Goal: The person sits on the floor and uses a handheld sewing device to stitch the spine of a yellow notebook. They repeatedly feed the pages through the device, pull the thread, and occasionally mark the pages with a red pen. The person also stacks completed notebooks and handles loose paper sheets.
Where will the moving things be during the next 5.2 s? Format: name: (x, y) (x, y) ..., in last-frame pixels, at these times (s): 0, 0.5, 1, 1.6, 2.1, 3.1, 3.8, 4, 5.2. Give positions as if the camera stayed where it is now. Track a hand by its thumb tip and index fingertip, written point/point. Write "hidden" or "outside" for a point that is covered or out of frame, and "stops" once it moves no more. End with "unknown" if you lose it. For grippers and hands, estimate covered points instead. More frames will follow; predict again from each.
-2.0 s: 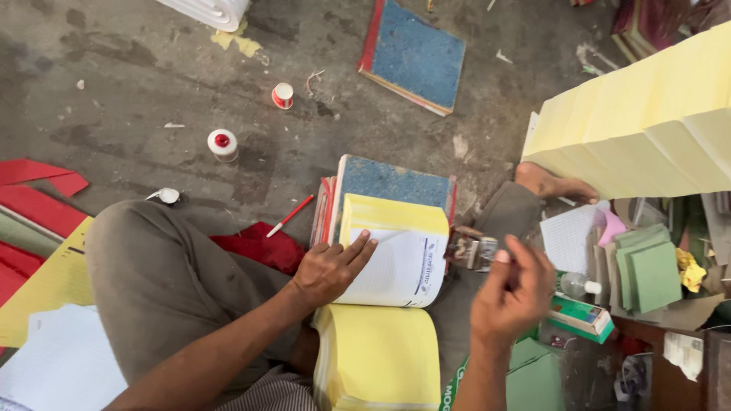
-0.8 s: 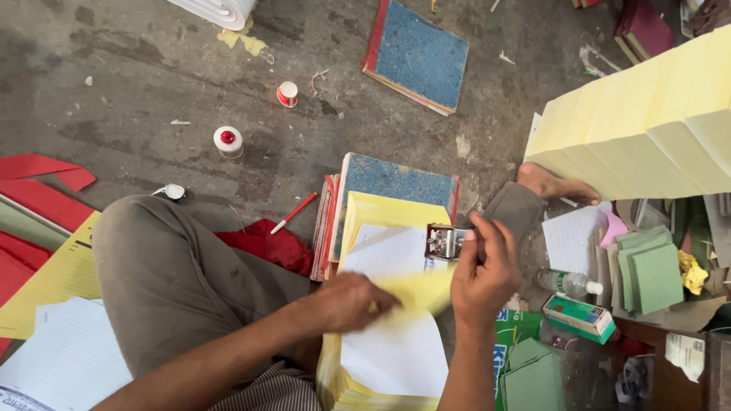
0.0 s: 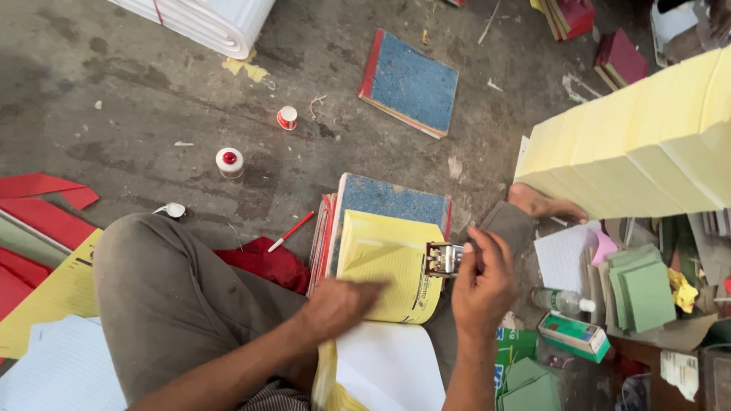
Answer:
metal handheld numbering stamp: (450, 260) (444, 254) (436, 252) (428, 262) (434, 266) (430, 271) (448, 256) (431, 264) (449, 261)
left hand: (371, 304)/(387, 285) (380, 319)/(395, 300) (380, 320)/(396, 302) (363, 285)/(380, 262) (367, 286)/(385, 263) (362, 282)/(379, 259) (358, 281)/(374, 270) (368, 292)/(382, 271) (358, 286)/(376, 274)
right hand: (468, 251)/(473, 237) (465, 250)/(469, 236) (459, 245)/(461, 230) (445, 247)/(448, 231) (452, 251)/(455, 234) (450, 258)/(452, 238) (466, 251)/(466, 237) (448, 250)/(448, 235) (471, 258)/(471, 245)

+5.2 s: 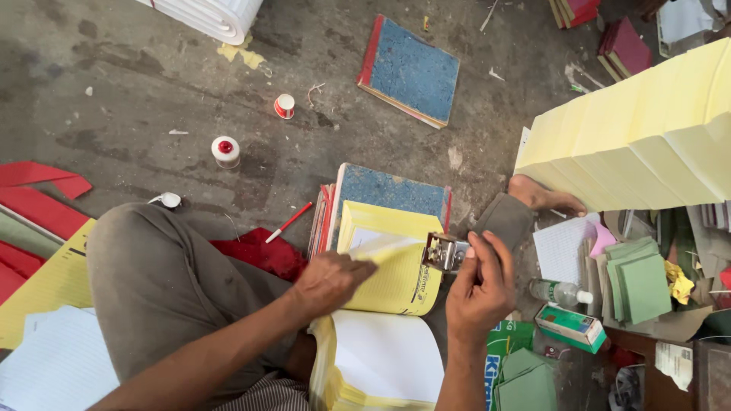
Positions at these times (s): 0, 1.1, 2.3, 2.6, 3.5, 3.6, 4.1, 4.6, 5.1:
metal handheld numbering stamp: (450, 253) (432, 253) (460, 257) (461, 259) (485, 293) (516, 300) (440, 271) (483, 257) (447, 266)
left hand: (359, 279)/(376, 266) (371, 299)/(385, 280) (345, 265)/(367, 244) (346, 264)/(368, 244) (353, 397)/(364, 382) (361, 392)/(365, 372) (340, 243)/(345, 228) (329, 268)/(334, 249) (339, 331)/(349, 320)
right hand: (472, 250)/(473, 237) (456, 243)/(458, 226) (484, 253)/(485, 239) (483, 251)/(485, 239) (497, 284)/(500, 272) (537, 302)/(542, 293) (456, 255)/(458, 244) (503, 260)/(505, 250) (448, 257)/(450, 249)

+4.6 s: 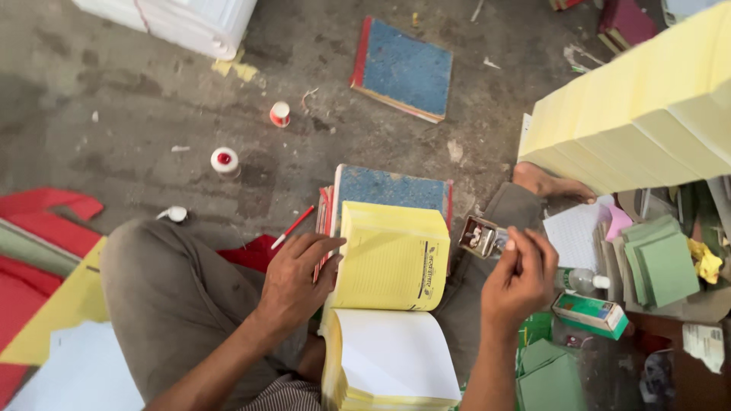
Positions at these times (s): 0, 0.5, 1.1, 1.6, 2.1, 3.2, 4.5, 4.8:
metal handheld numbering stamp: (488, 240) (457, 255) (446, 258) stops
red pen: (294, 226) (294, 226) (294, 226) (286, 222) (281, 223) (467, 268) (433, 270) (433, 272)
notebook with yellow and white pages: (384, 308) (391, 306) (374, 310) (374, 310) (374, 310) (374, 310) (377, 272) (378, 271)
left hand: (336, 261)/(340, 242) (350, 322)/(359, 309) (306, 283)/(313, 270) (268, 244)/(269, 217) (258, 240)/(263, 213) (359, 281)/(361, 276) (349, 250)/(355, 229) (350, 247)/(356, 228)
right hand: (510, 243)/(511, 232) (462, 250)/(464, 243) (311, 362)/(304, 342) outside (285, 374)/(274, 368) (457, 255)/(453, 248) (417, 255)/(423, 251) (416, 258)/(422, 253)

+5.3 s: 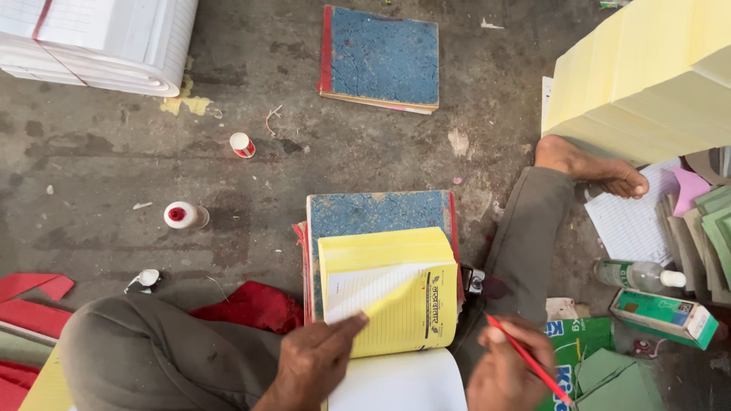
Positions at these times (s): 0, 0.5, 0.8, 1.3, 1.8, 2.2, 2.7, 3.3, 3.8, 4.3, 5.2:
metal handheld numbering stamp: (480, 282) (480, 282) (480, 282) (480, 282) (480, 282) (480, 282) (480, 282) (480, 282) (493, 286) (516, 285) (455, 305)
red pen: (529, 360) (459, 319) (457, 320) (456, 321) (455, 321) (472, 329) outside outside (278, 270) (254, 296) (254, 296)
notebook with yellow and white pages: (389, 346) (393, 339) (392, 334) (392, 335) (391, 336) (391, 343) outside outside outside outside (370, 398)
left hand: (350, 331)/(362, 316) (352, 384)/(361, 356) (364, 373)/(373, 350) (366, 370)/(376, 347) (368, 371)/(378, 348) (373, 369)/(381, 337) (343, 396)/(359, 345) (320, 404)/(356, 346) (264, 290)/(251, 241) (329, 327)/(342, 300) (365, 329)/(364, 323)
right hand: (498, 332)/(507, 330) (435, 304)/(441, 300) (433, 304)/(441, 301) (434, 306)/(442, 301) (433, 306)/(441, 301) (445, 310)/(453, 307) (386, 391)/(387, 382) (338, 396)/(347, 389) (486, 293)/(492, 273) (541, 302)/(548, 298) (457, 317)/(458, 302)

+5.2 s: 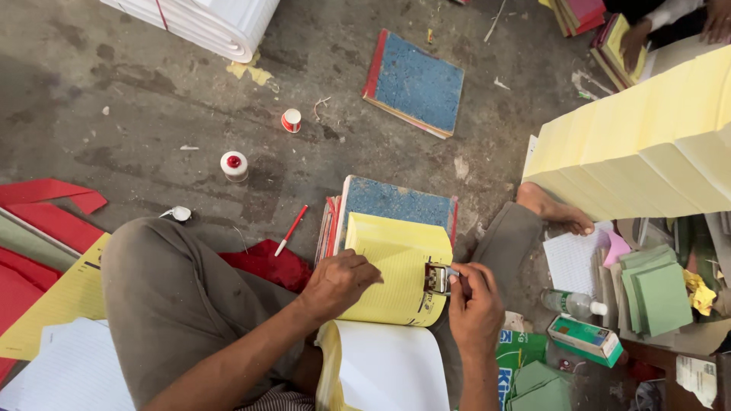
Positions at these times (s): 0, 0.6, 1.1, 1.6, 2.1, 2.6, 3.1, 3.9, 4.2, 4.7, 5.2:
metal handheld numbering stamp: (442, 279) (455, 267) (456, 254) (448, 259) (458, 258) (438, 265) (440, 266) (442, 266) (457, 255) stops
left hand: (375, 279)/(374, 274) (354, 273)/(375, 249) (358, 270)/(375, 250) (357, 269)/(371, 246) (383, 336)/(403, 316) (358, 266)/(375, 249) (358, 262)/(377, 243) (378, 290)/(389, 266) (369, 282)/(388, 270) (374, 284)/(389, 273) (383, 301)/(389, 298)
right hand: (453, 279)/(457, 267) (472, 252)/(473, 243) (472, 250)/(473, 238) (465, 250)/(467, 238) (478, 249)/(480, 236) (449, 253)/(450, 238) (454, 255)/(453, 239) (458, 255)/(461, 236) (476, 254)/(478, 239) stops

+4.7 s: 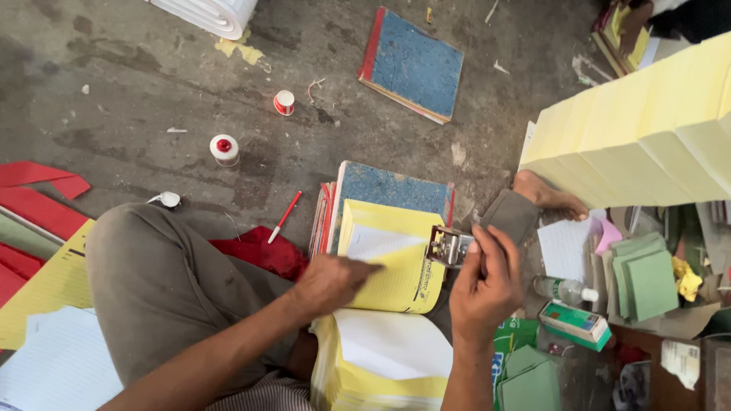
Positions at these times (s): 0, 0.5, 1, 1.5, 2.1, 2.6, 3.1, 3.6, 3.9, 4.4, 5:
metal handheld numbering stamp: (453, 248) (455, 246) (451, 252) (446, 248) (434, 257) (433, 256) (464, 262) (441, 259) (442, 261) (438, 267) (436, 262)
left hand: (369, 277)/(384, 265) (378, 294)/(384, 290) (371, 298)/(390, 281) (376, 310)/(394, 288) (369, 268)/(378, 246) (368, 273)/(379, 250) (360, 279)/(383, 266) (356, 259)/(374, 243) (379, 286)/(389, 264) (377, 277)/(384, 252) (360, 260)/(378, 237)
right hand: (475, 247)/(477, 233) (477, 247)/(478, 232) (473, 250)/(475, 236) (468, 247)/(471, 232) (451, 244)/(452, 228) (449, 243)/(448, 228) (483, 245)/(488, 231) (456, 250)/(457, 235) (460, 249)/(463, 232) (455, 254)/(455, 239) (451, 251)/(449, 235)

